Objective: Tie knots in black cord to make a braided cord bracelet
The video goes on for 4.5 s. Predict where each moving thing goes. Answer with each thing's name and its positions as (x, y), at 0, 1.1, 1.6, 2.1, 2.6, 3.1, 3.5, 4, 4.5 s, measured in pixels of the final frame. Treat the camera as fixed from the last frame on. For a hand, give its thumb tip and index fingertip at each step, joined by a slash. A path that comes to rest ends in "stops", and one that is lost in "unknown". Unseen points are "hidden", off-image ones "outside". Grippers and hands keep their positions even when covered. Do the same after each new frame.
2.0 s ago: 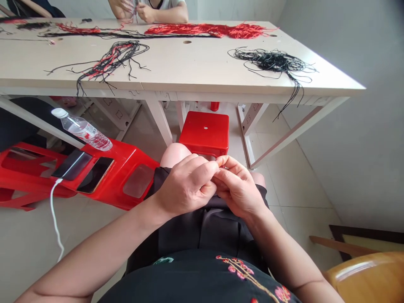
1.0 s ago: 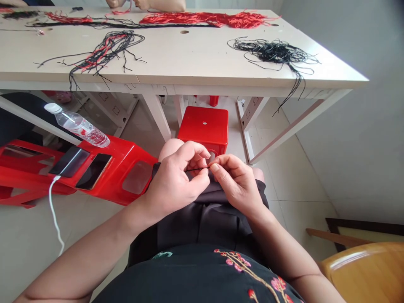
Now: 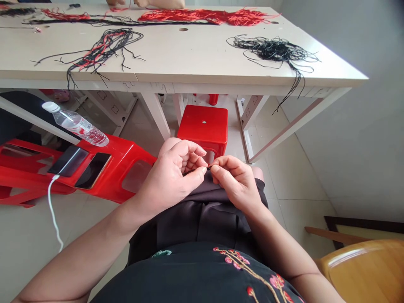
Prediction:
black braided cord: (209, 167) (203, 177) (197, 182) (193, 155) (192, 71) (174, 38) (177, 48) (179, 50) (176, 46)
left hand: (206, 170)/(204, 158) (194, 180)/(209, 171) (190, 187)/(206, 179) (174, 155)/(173, 143) (176, 67)/(176, 67) (165, 39)/(165, 35) (170, 49)/(169, 42) stops
right hand: (213, 166)/(214, 172) (207, 179)/(201, 180) (202, 183)/(202, 185) (209, 151)/(212, 162) (206, 67)/(211, 80) (185, 44)/(188, 45) (189, 50)/(190, 51) (190, 51)/(190, 52) (186, 45)/(187, 48)

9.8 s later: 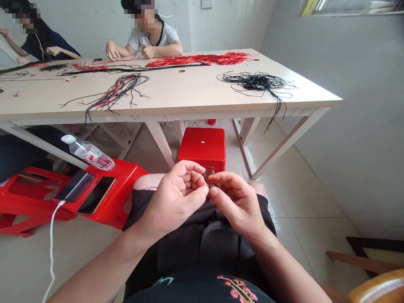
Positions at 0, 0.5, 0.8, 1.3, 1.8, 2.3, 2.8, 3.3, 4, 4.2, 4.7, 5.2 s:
black braided cord: (210, 186) (209, 187) (206, 187) (207, 189) (206, 191) (213, 185) (205, 185) (202, 184) (203, 184) (202, 185) (199, 196) (191, 205)
left hand: (207, 188)/(204, 175) (208, 191)/(203, 177) (205, 190)/(207, 173) (203, 191)/(211, 169) (201, 191)/(213, 178) (208, 191)/(208, 173) (191, 185)/(190, 174) (188, 184)/(187, 171) (189, 185)/(190, 172) (189, 184)/(190, 172) (197, 198)/(204, 190) (182, 206)/(194, 210)
right hand: (211, 189)/(210, 184) (214, 189)/(211, 190) (212, 191)/(207, 186) (209, 191)/(213, 192) (208, 192)/(213, 197) (217, 184)/(219, 190) (218, 184)/(221, 189) (217, 183)/(220, 190) (217, 184)/(220, 190) (216, 185)/(218, 191) (201, 195)/(205, 202) (193, 206)/(192, 218)

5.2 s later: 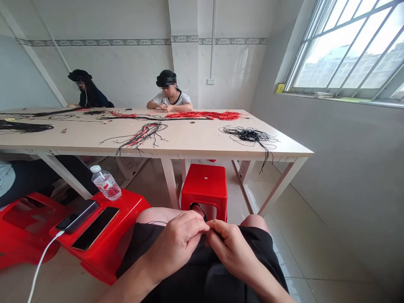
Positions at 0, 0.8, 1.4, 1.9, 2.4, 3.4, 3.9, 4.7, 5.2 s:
black braided cord: (206, 231) (196, 237) (212, 225) (222, 213) (219, 216) (211, 222) (212, 218) (213, 224) (210, 227)
left hand: (199, 230)/(209, 234) (190, 239)/(197, 239) (207, 225)/(215, 218) (220, 216)/(219, 206) (211, 214)/(211, 206) (202, 221)/(203, 215) (200, 218)/(200, 211) (212, 226)/(214, 216) (208, 226)/(210, 229)
right hand: (207, 232)/(206, 244) (200, 238)/(196, 251) (217, 226)/(208, 231) (227, 221)/(222, 208) (227, 217)/(228, 223) (222, 222)/(224, 229) (225, 218)/(226, 225) (218, 221)/(216, 225) (214, 227)/(210, 227)

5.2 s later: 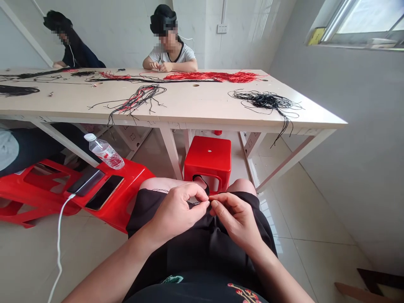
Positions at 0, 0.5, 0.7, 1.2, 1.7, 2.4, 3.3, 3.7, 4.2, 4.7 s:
black braided cord: (208, 202) (203, 207) (201, 210) (209, 206) (209, 203) (201, 211) (211, 191) stops
left hand: (206, 200)/(208, 203) (199, 207)/(206, 206) (200, 209)/(205, 208) (203, 209)/(206, 209) (206, 204)/(211, 200) (204, 213)/(212, 196) (198, 188)/(197, 181) (199, 186)/(196, 178) (197, 185)/(196, 177) (200, 193)/(200, 185)
right hand: (213, 202)/(209, 202) (208, 209)/(202, 210) (206, 210)/(202, 213) (212, 212)/(206, 202) (213, 206)/(206, 206) (209, 212)/(203, 215) (226, 189)/(224, 196) (226, 193)/(222, 196) (226, 191)/(223, 196) (223, 194)/(220, 198)

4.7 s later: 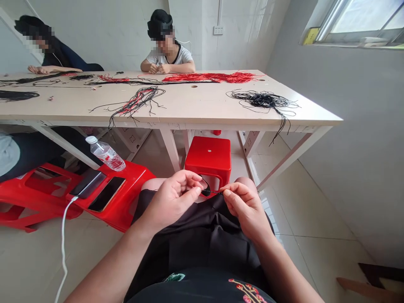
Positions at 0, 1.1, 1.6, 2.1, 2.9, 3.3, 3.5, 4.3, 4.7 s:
black braided cord: (212, 191) (207, 200) (209, 199) (209, 191) (213, 191) (210, 191) (210, 190) (205, 179) (209, 187)
left hand: (202, 191)/(202, 184) (205, 200)/(209, 193) (207, 199)/(213, 191) (198, 190)/(198, 182) (205, 187)/(200, 179) (202, 185)/(198, 176) (199, 184)/(196, 174) (175, 170)/(172, 160) (189, 181)/(190, 171)
right hand: (224, 191)/(221, 195) (210, 202)/(206, 203) (212, 202)/(209, 195) (223, 190)/(223, 198) (228, 190)/(226, 196) (222, 192)/(223, 200) (223, 191)/(224, 199) (236, 184)/(237, 191) (232, 185)/(232, 192)

